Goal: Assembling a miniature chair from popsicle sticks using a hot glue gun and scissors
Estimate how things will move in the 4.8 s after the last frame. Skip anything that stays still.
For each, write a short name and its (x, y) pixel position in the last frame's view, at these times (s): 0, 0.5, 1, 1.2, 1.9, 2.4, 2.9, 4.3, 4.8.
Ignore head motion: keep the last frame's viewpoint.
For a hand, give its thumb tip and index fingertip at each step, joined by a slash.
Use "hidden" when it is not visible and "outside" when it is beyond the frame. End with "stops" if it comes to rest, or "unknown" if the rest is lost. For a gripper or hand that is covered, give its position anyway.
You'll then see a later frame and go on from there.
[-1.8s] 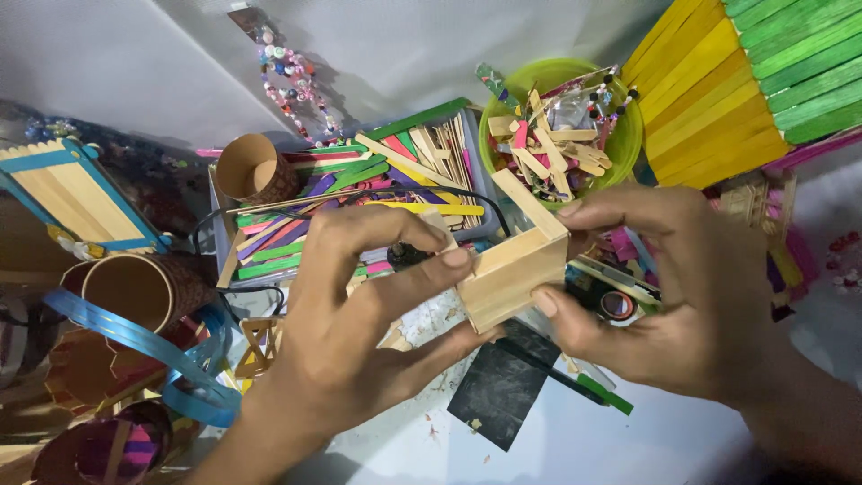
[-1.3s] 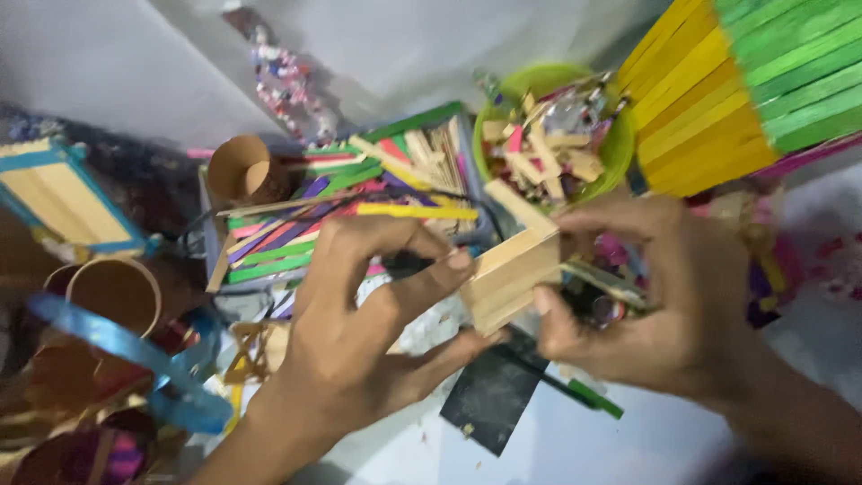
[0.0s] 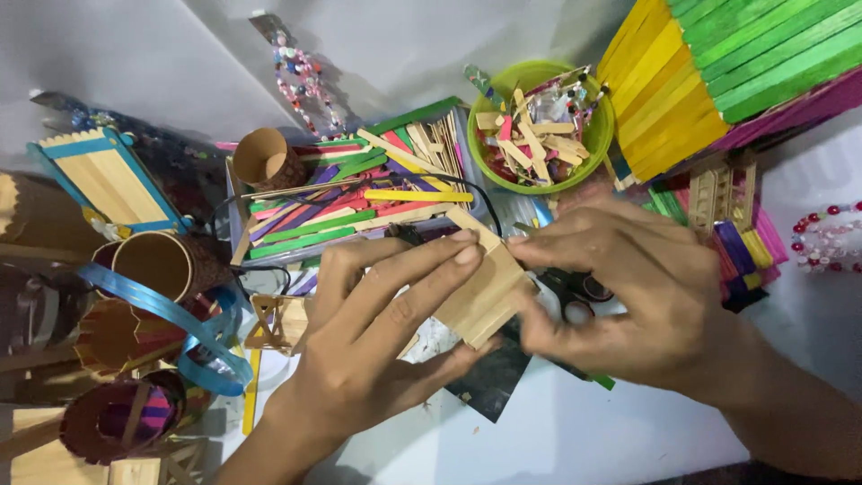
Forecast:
miniature popsicle-stick chair: (478, 290) (466, 278) (471, 267) (413, 251) (444, 282) (441, 285) (442, 295) (452, 310) (475, 375)
left hand: (495, 342)/(472, 263) (492, 331)/(454, 252) (481, 314)/(445, 243) (418, 306)/(373, 217) (447, 326)/(433, 259) (446, 328)/(430, 261) (447, 344)/(433, 272) (454, 360)/(445, 285) (468, 398)/(495, 364)
right hand: (513, 281)/(522, 252) (504, 269)/(507, 243) (547, 226)/(518, 226) (587, 195)/(561, 195) (594, 182)/(563, 175) (578, 188)/(520, 169) (572, 185)/(513, 169) (544, 168)/(538, 155) (653, 200)/(633, 168)

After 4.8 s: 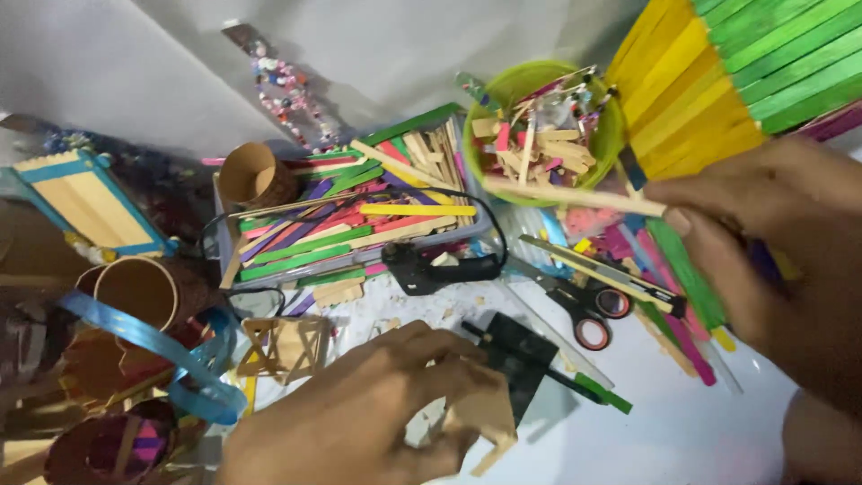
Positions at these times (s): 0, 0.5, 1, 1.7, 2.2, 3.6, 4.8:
miniature popsicle-stick chair: (478, 408) (474, 410) (467, 386) (466, 354) (478, 370) stops
plain wooden popsicle stick: (572, 197) (565, 326) (476, 316) (437, 305) (447, 282) (437, 295) (559, 228)
left hand: (470, 435)/(500, 394) (471, 404)/(478, 362) (474, 347)/(467, 357) (438, 314)/(458, 298) (428, 305)/(464, 271) (403, 279)/(398, 285) (378, 282)/(345, 217)
right hand: (675, 213)/(651, 177) (633, 289)/(598, 280) (487, 323)/(470, 303) (494, 360)/(489, 346) (619, 303)/(607, 260) (507, 323)/(498, 312) (652, 228)/(645, 256)

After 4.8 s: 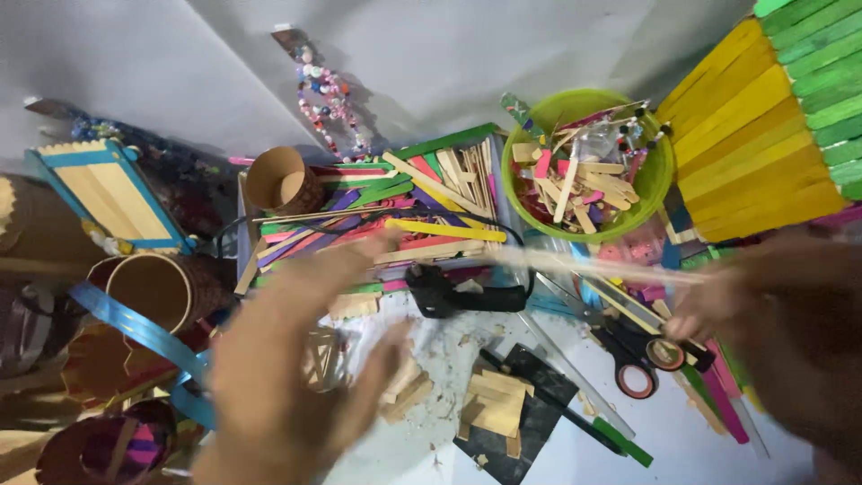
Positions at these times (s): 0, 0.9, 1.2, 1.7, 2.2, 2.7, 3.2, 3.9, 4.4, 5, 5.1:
plain wooden popsicle stick: (593, 268) (588, 174) (592, 180) stops
plain wooden popsicle stick: (434, 185) (449, 200) (443, 214) (507, 327) (492, 390) (460, 349) (457, 367) (461, 369) (477, 346) (492, 328) (494, 329)
black scissors with red-lined handles: (618, 337) (618, 337) (618, 337) (608, 345) (683, 384) (530, 362) (540, 377) (545, 389) (558, 368) (562, 360) (563, 361)
left hand: (410, 324)/(384, 255) (411, 177)/(416, 170) (412, 174)/(411, 159) (467, 354)/(493, 335) (483, 406)/(509, 388) (441, 368)/(477, 333) (449, 378)/(491, 334) (447, 387)/(484, 335) (453, 366)/(500, 313) (467, 350)/(512, 298) (468, 352)/(511, 300)
right hand: (697, 283)/(689, 313) (650, 238)/(636, 219) (627, 326)/(608, 287) (632, 377)/(619, 324) (689, 451)/(664, 354) (538, 462)/(522, 306) (562, 480)/(538, 327) outside/(534, 335) (577, 471)/(558, 314) (562, 462)/(555, 313) (561, 464)/(555, 315)

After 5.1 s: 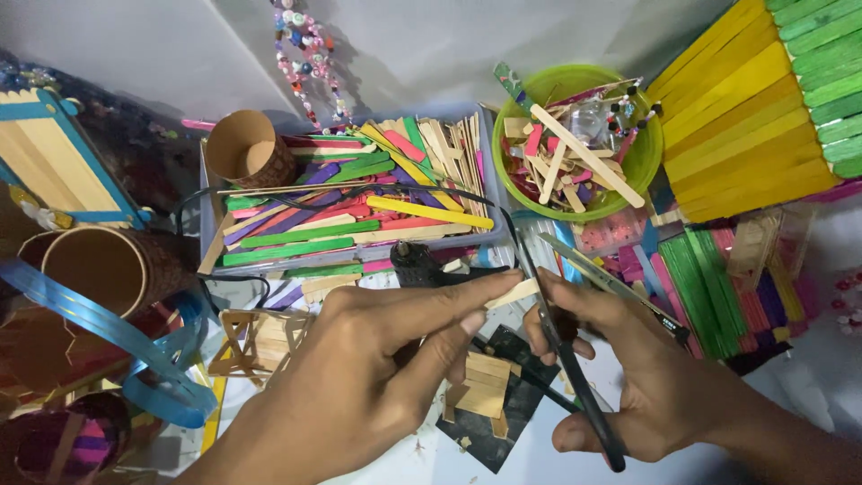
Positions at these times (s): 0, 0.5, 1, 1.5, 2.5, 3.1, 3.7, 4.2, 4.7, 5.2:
plain wooden popsicle stick: (501, 300) (503, 310) (500, 308) (500, 315) (505, 318) (502, 316) (500, 322) (502, 314) stops
black scissors with red-lined handles: (559, 337) (557, 347) (554, 349) (552, 349) (553, 348) (591, 330) (572, 360) (555, 363) (554, 358) (555, 351)
left hand: (472, 325)/(518, 271) (467, 338)/(518, 278) (464, 335)/(514, 279) (456, 340)/(514, 282) (457, 335)/(526, 280) (453, 339)/(523, 288) (459, 340)/(521, 285) (463, 331)/(522, 284) (457, 339)/(517, 284) (458, 339)/(521, 285)
right hand: (555, 439)/(554, 290) (557, 452)/(552, 297) (552, 454)/(552, 300) (550, 456)/(557, 308) (542, 452)/(556, 306) (564, 418)/(578, 336) (556, 441)/(536, 326) (565, 382)/(537, 340) (552, 387)/(537, 329) (578, 458)/(536, 302)

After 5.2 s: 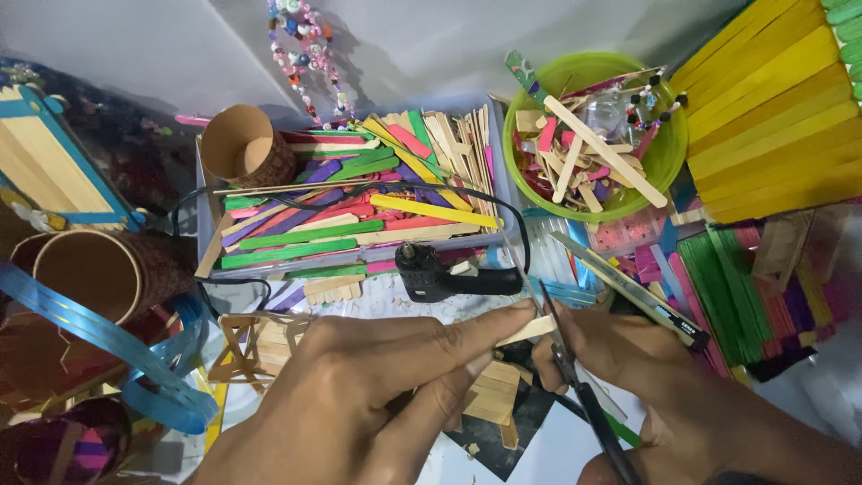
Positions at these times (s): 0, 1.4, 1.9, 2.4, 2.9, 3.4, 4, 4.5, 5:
miniature popsicle-stick chair: (493, 395) (493, 395) (493, 395) (493, 395) (493, 395) (493, 395) (508, 384) (500, 384) (512, 432)
plain wooden popsicle stick: (517, 333) (515, 329) (519, 335) (519, 337) (502, 371) (551, 351) (582, 338) (577, 375) (560, 371)
black scissors with red-lined handles: (570, 369) (565, 365) (568, 369) (644, 250) (655, 336) (623, 307) stops
left hand: (463, 358)/(532, 297) (472, 354)/(537, 293) (474, 363)/(540, 303) (470, 364)/(538, 303) (458, 394)/(492, 349) (489, 454)/(495, 421) (518, 431)/(498, 382) outside/(497, 437) (525, 408)/(519, 361)
right hand: (592, 482)/(547, 311) (553, 478)/(568, 315) (550, 477)/(566, 315) (577, 346)/(608, 249) (704, 396)/(666, 359) (537, 414)/(553, 414) (552, 359)/(543, 350) (537, 368)/(547, 365) (541, 351)/(549, 359)

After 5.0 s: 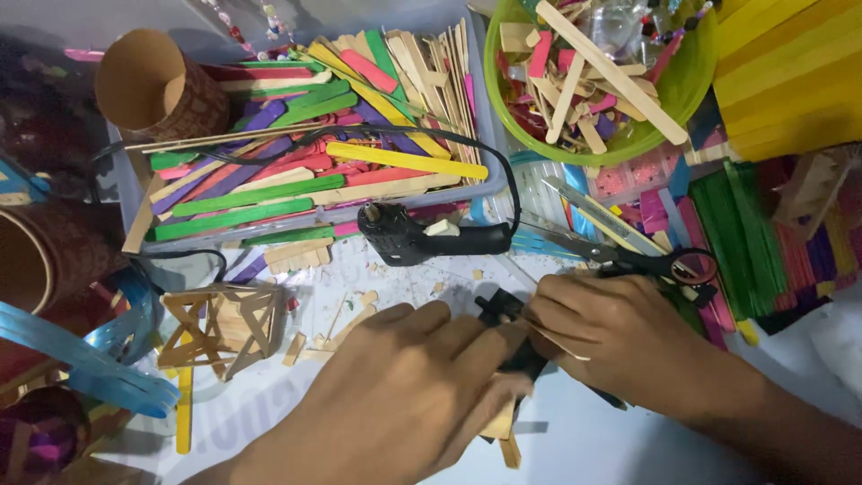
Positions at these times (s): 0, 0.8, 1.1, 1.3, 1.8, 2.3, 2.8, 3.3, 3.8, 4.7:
miniature popsicle-stick chair: (501, 415) (494, 407) (494, 407) (494, 407) (494, 407) (494, 407) (507, 422) (571, 348) (590, 338) (569, 350)
plain wooden popsicle stick: (555, 339) (564, 362) (578, 350) (587, 341) (612, 319) (639, 295) (668, 277) (765, 350) (781, 410) (793, 433)
left hand: (515, 389)/(510, 336) (464, 361)/(481, 354) (465, 364)/(471, 368) (466, 364)/(472, 369) (465, 363)/(476, 361) (469, 351)/(511, 307) (492, 401)/(510, 387) (536, 372)/(519, 371) outside/(518, 408) (550, 468)/(494, 395)
right hand: (534, 318)/(544, 327) (523, 314)/(539, 328) (517, 317)/(538, 326) (522, 318)/(548, 332) (522, 318)/(543, 331) (538, 306)/(532, 302) (598, 299)/(570, 304) (667, 359)/(624, 222) (584, 403)/(616, 267) (588, 427)/(734, 339)

